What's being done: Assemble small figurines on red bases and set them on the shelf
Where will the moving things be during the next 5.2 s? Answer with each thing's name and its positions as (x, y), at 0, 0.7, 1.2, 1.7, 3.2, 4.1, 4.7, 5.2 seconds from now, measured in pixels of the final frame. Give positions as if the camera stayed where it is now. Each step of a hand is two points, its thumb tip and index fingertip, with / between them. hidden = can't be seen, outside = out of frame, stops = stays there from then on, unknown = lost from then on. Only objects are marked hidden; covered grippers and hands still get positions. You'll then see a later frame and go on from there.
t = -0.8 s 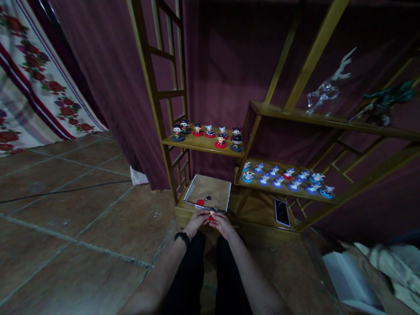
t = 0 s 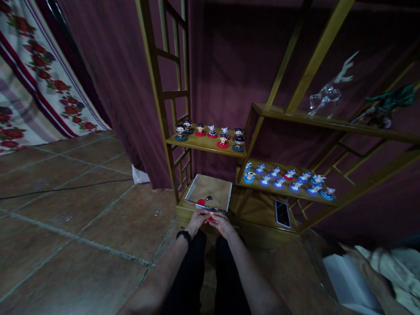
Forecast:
black-haired figurine on red base: (211, 217) (211, 216) (211, 215) (210, 214) (206, 208) (201, 201) (203, 189) (198, 158)
left hand: (214, 215)/(212, 216) (213, 214)/(212, 216) (214, 216)/(212, 214) (212, 217)/(211, 211) (208, 217)/(206, 207) (203, 209)/(204, 201) (207, 198)/(204, 189) (203, 166)/(198, 156)
right hand: (212, 215)/(212, 215) (212, 215)/(212, 214) (212, 216)/(213, 213) (214, 217)/(215, 211) (212, 215)/(212, 211) (209, 209)/(208, 203) (211, 196)/(209, 191) (215, 195)/(213, 190)

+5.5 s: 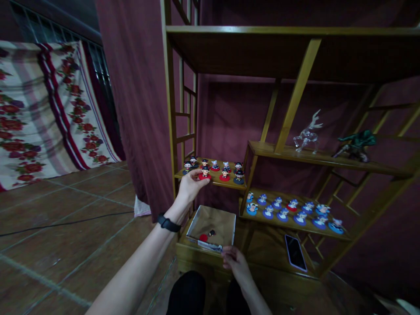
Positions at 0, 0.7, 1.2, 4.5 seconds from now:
black-haired figurine on red base: (205, 174) (190, 171) (200, 171) (198, 169)
left hand: (210, 181)/(205, 172) (198, 175)/(191, 169) (205, 175)/(200, 171) (205, 175)/(196, 161)
right hand: (225, 254)/(226, 251) (236, 270)/(233, 267) (232, 275)/(228, 274) (231, 280)/(225, 277)

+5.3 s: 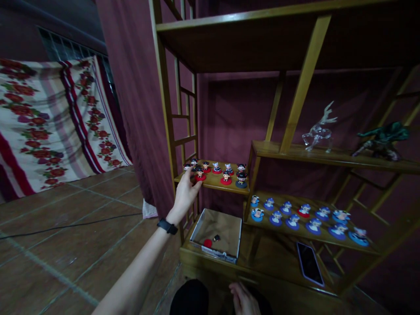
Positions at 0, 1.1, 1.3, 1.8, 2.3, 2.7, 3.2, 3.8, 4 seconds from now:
small black-haired figurine: (216, 238) (216, 238) (216, 238) (216, 237) (221, 238) (224, 239) (223, 235) (219, 228) (220, 228)
round red base: (208, 242) (208, 242) (208, 242) (210, 241) hidden hidden hidden (214, 230) (214, 229)
left hand: (201, 182)/(194, 168) (202, 236)/(205, 231) (207, 231)/(210, 226) (209, 235)/(211, 233) (210, 237)/(215, 234) (211, 238)/(214, 237) (208, 240)/(211, 238) (212, 228)/(212, 226) (213, 227)/(212, 226)
right hand: (235, 294)/(229, 290) (222, 234)/(218, 231) (221, 238)/(215, 232) (220, 239)/(215, 234) unknown

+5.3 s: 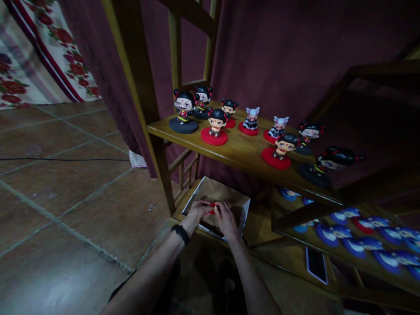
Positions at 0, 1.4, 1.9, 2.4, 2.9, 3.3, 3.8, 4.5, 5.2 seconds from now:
small black-haired figurine: (217, 208) (225, 223) outside hidden outside outside outside outside outside
round red base: (213, 208) (224, 234) outside hidden hidden hidden outside outside outside
left hand: (215, 207)/(212, 205) (224, 231)/(221, 222) outside unknown
right hand: (217, 210)/(214, 204) (229, 234)/(228, 218) outside unknown

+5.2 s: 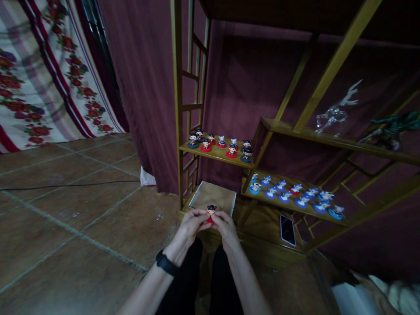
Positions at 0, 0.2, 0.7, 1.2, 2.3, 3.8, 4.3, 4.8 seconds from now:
small black-haired figurine: (211, 210) (211, 209) (214, 221) (215, 217) (215, 207) (213, 205) (215, 203) (215, 222)
round red base: (210, 220) (210, 219) (214, 211) (215, 208) (213, 217) (211, 214) (214, 212) (216, 210)
left hand: (211, 214)/(209, 214) (211, 214)/(208, 211) (212, 217)/(211, 210) (211, 215)/(213, 209) (215, 212)/(213, 208) (213, 210)/(211, 205) (214, 209)/(213, 205) (213, 215)/(211, 209)
right hand: (213, 214)/(213, 216) (213, 214)/(213, 213) (219, 218)/(219, 209) (221, 217)/(220, 208) (216, 212)/(216, 211) (216, 210)/(215, 210) (218, 208)/(217, 206) (222, 219)/(221, 210)

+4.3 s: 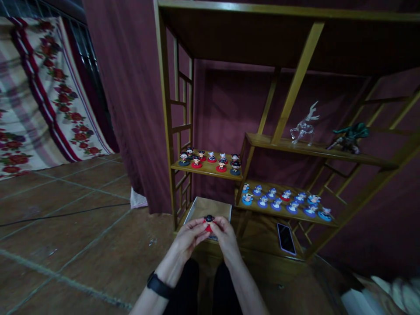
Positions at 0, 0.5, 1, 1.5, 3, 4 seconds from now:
small black-haired figurine: (209, 220) (209, 240) (211, 221) (212, 222) (212, 229) (212, 231)
round red base: (209, 229) (209, 227) (214, 222) (212, 235) (206, 231) (204, 232)
left hand: (208, 226)/(207, 222) (207, 232)/(205, 226) (209, 225)/(209, 219) (212, 231)/(213, 225) (211, 237)/(208, 225) (211, 237)/(211, 228)
right hand: (212, 224)/(211, 222) (215, 235)/(214, 226) (215, 227)/(216, 218) (216, 229)/(215, 226) (211, 235)/(212, 232) (213, 238)/(214, 235)

